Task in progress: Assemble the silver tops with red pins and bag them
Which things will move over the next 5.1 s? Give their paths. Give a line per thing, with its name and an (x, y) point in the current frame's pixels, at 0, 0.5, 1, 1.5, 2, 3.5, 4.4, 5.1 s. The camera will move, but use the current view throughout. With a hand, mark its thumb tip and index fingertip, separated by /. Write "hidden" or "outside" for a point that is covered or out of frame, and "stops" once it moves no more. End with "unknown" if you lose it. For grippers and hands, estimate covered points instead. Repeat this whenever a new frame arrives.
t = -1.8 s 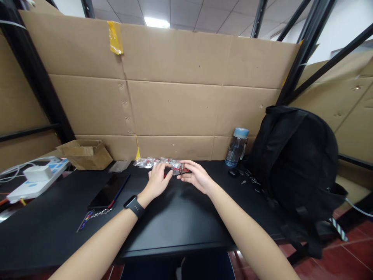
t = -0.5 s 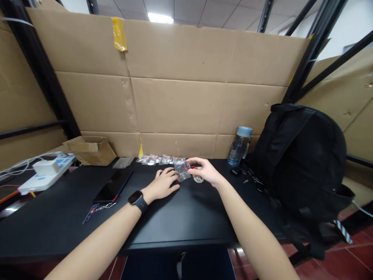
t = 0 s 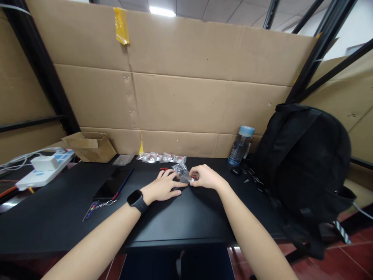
pair of silver tops with red pins: (195, 177) (193, 178) (193, 180) (189, 177) (186, 173) (183, 175) stops
left hand: (181, 192)/(187, 186) (179, 197)/(186, 189) (180, 196)/(187, 185) (178, 196)/(186, 187) (176, 196)/(186, 190) (175, 174)/(173, 167) (176, 179)/(179, 176) (178, 179)/(181, 176)
right hand: (193, 184)/(191, 178) (191, 187)/(191, 183) (196, 186)/(190, 183) (190, 183)/(186, 179) (183, 177)/(189, 171) (189, 176)/(190, 165) (188, 178)/(186, 174) (189, 183)/(182, 175)

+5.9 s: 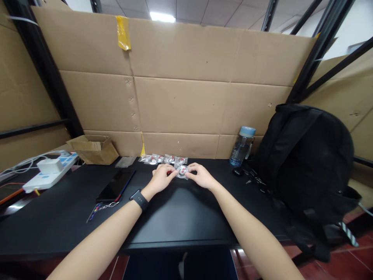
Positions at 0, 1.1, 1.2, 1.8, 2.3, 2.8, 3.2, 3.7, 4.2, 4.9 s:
small clear plastic bag: (182, 171) (153, 158) (153, 158) (146, 159) stops
silver top disc: hidden hidden hidden (201, 177) (200, 173) (188, 167) (184, 168) (183, 168) (184, 168) (181, 172)
small red pin: hidden hidden hidden hidden (176, 171) (181, 168) (182, 169) (182, 168) (183, 169) (184, 171)
left hand: (177, 172)/(176, 176) (154, 159)/(152, 161) (154, 160)/(151, 161) (171, 173)/(170, 174) (175, 171)/(174, 173) (180, 169)/(180, 169) (181, 168)/(181, 169) (181, 168)/(182, 170) (182, 168)/(183, 170) (185, 180)/(186, 168)
right hand: (185, 174)/(186, 176) (192, 173)/(191, 172) (193, 174)/(191, 172) (201, 182)/(197, 175) (199, 178)/(197, 173) (188, 174)/(188, 164) (184, 175)/(185, 163) (183, 176)/(186, 166) (185, 170)/(186, 172) (186, 172)/(186, 174)

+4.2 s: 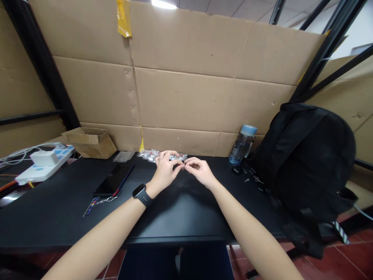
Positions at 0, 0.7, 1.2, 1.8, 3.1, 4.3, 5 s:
silver top disc: (184, 165) (182, 169) (185, 179) stops
silver top disc: hidden hidden hidden (200, 173) (184, 164) (183, 165) (183, 167)
small red pin: (184, 166) (185, 168) (187, 178) (186, 181) stops
left hand: (182, 165)/(182, 167) (184, 177)/(185, 165) (161, 164)/(166, 162) (165, 165)/(165, 168) (180, 165)/(179, 159) (179, 165)/(179, 160) (181, 165)/(182, 162)
right hand: (185, 167)/(186, 169) (185, 169)/(186, 171) (188, 176)/(189, 177) (200, 179)/(195, 172) (186, 171)/(187, 161) (185, 173)/(187, 161) (185, 167)/(185, 170)

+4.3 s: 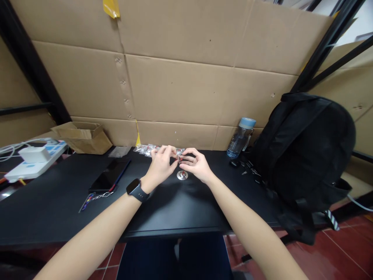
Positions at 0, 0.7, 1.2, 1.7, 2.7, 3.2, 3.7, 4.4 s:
silver top disc: (182, 175) (182, 175) (182, 175) (182, 175) (182, 175) (182, 175) (180, 178) (180, 162)
silver top disc: (180, 159) (180, 161) (179, 161) (188, 168) (187, 168) (188, 171) (188, 171) (185, 162)
small red pin: (178, 159) (180, 160) (182, 161) (189, 166) (189, 165) hidden hidden hidden
small clear plastic bag: hidden hidden hidden hidden (148, 142) (180, 154) stops
left hand: (176, 160)/(176, 154) (179, 159)/(179, 156) (180, 165)/(180, 159) (162, 159)/(165, 156) (156, 145)/(157, 144) (177, 164)/(181, 165) (181, 173)/(178, 178) (177, 163)/(177, 165)
right hand: (182, 167)/(184, 155) (182, 161)/(183, 164) (185, 159)/(185, 161) (190, 162)/(189, 165) (190, 166)/(188, 163) (191, 169)/(190, 168) (192, 170)/(189, 171) (190, 161)/(189, 164)

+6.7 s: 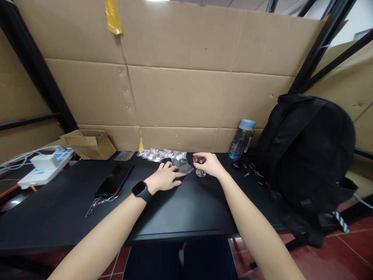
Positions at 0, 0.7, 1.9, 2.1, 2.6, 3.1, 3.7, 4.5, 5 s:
silver top disc: (199, 160) (192, 173) (188, 172) (188, 171) (185, 170) (187, 168) (186, 172) (184, 168) (172, 158)
silver top disc: (200, 160) (194, 173) (190, 172) (189, 171) (187, 170) (188, 168) (188, 172) (185, 168) (174, 158)
small clear plastic bag: (185, 166) (184, 170) (186, 176) (187, 175) (185, 171) (187, 168) (187, 172) (184, 168) (174, 158)
left hand: (181, 182)/(186, 175) (177, 182)/(188, 182) (175, 184)/(188, 185) (175, 181)/(186, 181) (180, 174)/(182, 168) (180, 171)/(181, 173) (179, 172)/(182, 168) (181, 172)/(183, 170) (171, 157)/(170, 157)
right hand: (195, 165)/(193, 157) (192, 180)/(194, 176) (189, 172)/(190, 166) (189, 173)/(188, 166) (191, 175)/(190, 172) (195, 173)/(194, 174) (194, 172)/(189, 168) (190, 167)/(186, 169) (195, 162)/(193, 160)

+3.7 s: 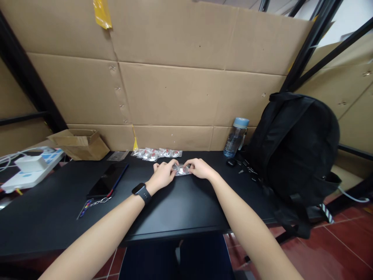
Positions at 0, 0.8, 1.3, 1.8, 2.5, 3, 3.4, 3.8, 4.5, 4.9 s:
silver top disc: (182, 170) (180, 167) (168, 157) (169, 158) hidden hidden hidden hidden hidden hidden
silver top disc: (183, 170) (181, 167) (169, 157) (171, 158) hidden hidden hidden hidden hidden hidden
silver top disc: (196, 170) (196, 170) (196, 170) (196, 170) (194, 169) (194, 171) (181, 163) (177, 163) stops
small red pin: hidden hidden hidden hidden (171, 172) (175, 167) stops
small clear plastic bag: (182, 170) (180, 167) (169, 157) (170, 158) (170, 157) (170, 157) hidden hidden hidden hidden
left hand: (174, 171)/(178, 166) (177, 170)/(178, 169) (166, 156)/(165, 156) (167, 157)/(161, 161) (168, 171)/(168, 174) (174, 170)/(172, 169) (175, 165)/(174, 165) (175, 164)/(175, 166) stops
right hand: (190, 170)/(184, 167) (185, 166)/(181, 168) (190, 160)/(188, 158) (193, 171)/(192, 166) (196, 175)/(193, 168) (198, 178)/(191, 169) (184, 170)/(181, 158) (178, 171)/(177, 159) (178, 172)/(177, 161) (177, 170)/(177, 164)

